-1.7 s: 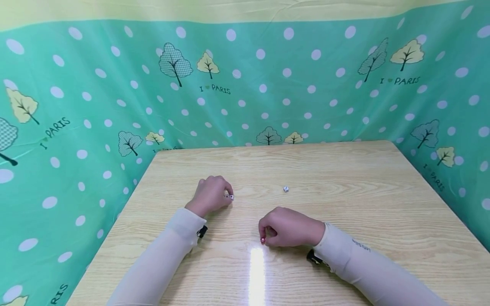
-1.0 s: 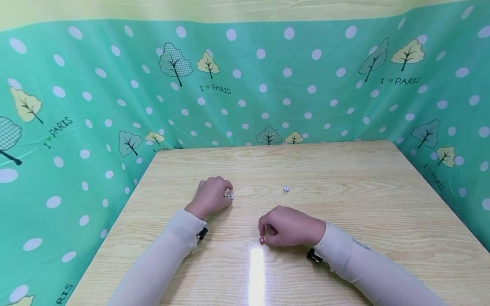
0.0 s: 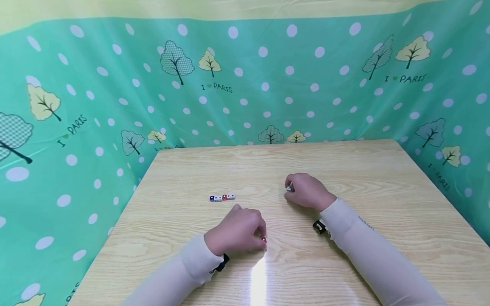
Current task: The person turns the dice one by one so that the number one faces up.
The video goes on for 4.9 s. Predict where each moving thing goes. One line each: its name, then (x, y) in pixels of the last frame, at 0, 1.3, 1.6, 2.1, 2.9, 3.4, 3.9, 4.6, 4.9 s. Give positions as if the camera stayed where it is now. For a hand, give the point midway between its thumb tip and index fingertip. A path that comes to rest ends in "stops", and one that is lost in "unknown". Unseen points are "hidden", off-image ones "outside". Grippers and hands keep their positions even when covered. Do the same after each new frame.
small red die: (264, 241) (256, 232) (255, 231) (256, 231) stops
small white die: (289, 189) (296, 222) (298, 231) stops
left hand: (262, 246) (252, 237) (250, 236) (250, 235) (253, 237) stops
right hand: (285, 192) (292, 226) (295, 234) (297, 235) stops

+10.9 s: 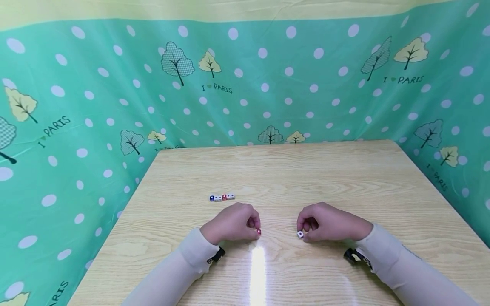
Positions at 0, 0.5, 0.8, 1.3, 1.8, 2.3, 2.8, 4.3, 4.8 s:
small red die: (259, 232) (258, 230) (257, 228) (253, 218) (250, 209) (245, 204) (241, 200) (238, 195) (238, 195)
small white die: (300, 234) (300, 234) (299, 235) (295, 236) (290, 238) (283, 241) (280, 241) (271, 242) (269, 240)
left hand: (254, 236) (254, 233) (253, 231) (249, 221) (247, 213) (242, 208) (238, 203) (234, 198) (233, 199)
right hand: (302, 239) (301, 238) (300, 238) (295, 239) (291, 241) (283, 244) (281, 244) (272, 244) (271, 243)

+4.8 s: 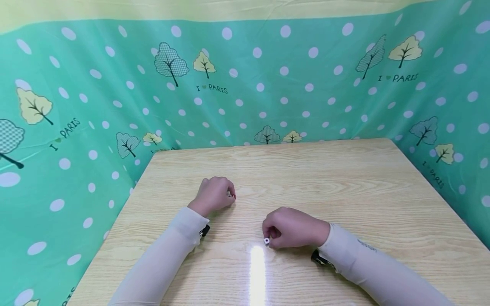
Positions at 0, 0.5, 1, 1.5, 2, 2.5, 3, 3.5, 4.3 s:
small white die: (266, 241) (265, 242) (264, 242) (264, 242) (264, 240) (258, 226) (251, 212) (246, 202) (240, 197)
left hand: (230, 200) (230, 198) (244, 220) (254, 243) (257, 244) (252, 230) (245, 215) (242, 205) (235, 200)
right hand: (268, 244) (267, 245) (278, 234) (290, 224) (294, 222) (291, 223) (286, 228) (284, 231) (284, 232)

